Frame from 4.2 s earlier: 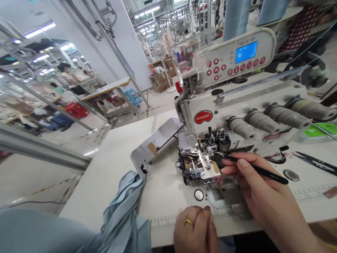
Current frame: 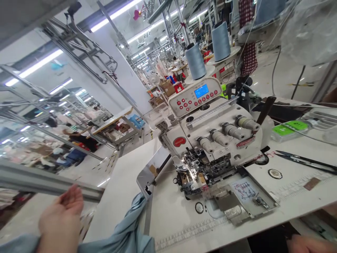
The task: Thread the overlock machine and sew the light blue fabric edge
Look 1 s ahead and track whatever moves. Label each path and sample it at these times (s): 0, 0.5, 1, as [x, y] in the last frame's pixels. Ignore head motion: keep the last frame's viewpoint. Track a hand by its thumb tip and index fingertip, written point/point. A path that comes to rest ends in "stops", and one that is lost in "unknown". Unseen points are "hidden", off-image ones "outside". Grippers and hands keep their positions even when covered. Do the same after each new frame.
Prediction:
hinged machine front cover with orange label: [245, 197] [245, 197] [239, 189]
left hand: [63, 179]/[65, 182] [108, 171]/[108, 172] [134, 169]/[132, 165]

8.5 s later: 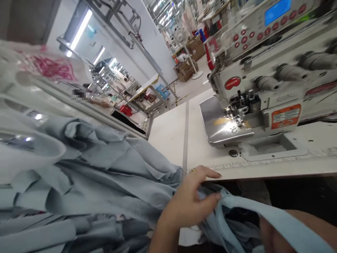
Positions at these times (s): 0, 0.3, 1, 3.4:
light blue fabric garment: [226, 214] [245, 225] [226, 218] [235, 164]
left hand: [217, 198]/[221, 181] [241, 223]/[235, 214] [215, 187]/[204, 186] [224, 151]/[229, 161]

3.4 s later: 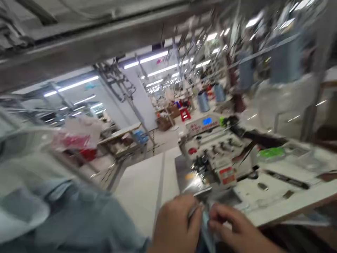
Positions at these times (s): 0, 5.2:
light blue fabric garment: [205, 228] [192, 245]
left hand: [195, 213]/[199, 223] outside
right hand: [204, 226]/[210, 235] [216, 242]/outside

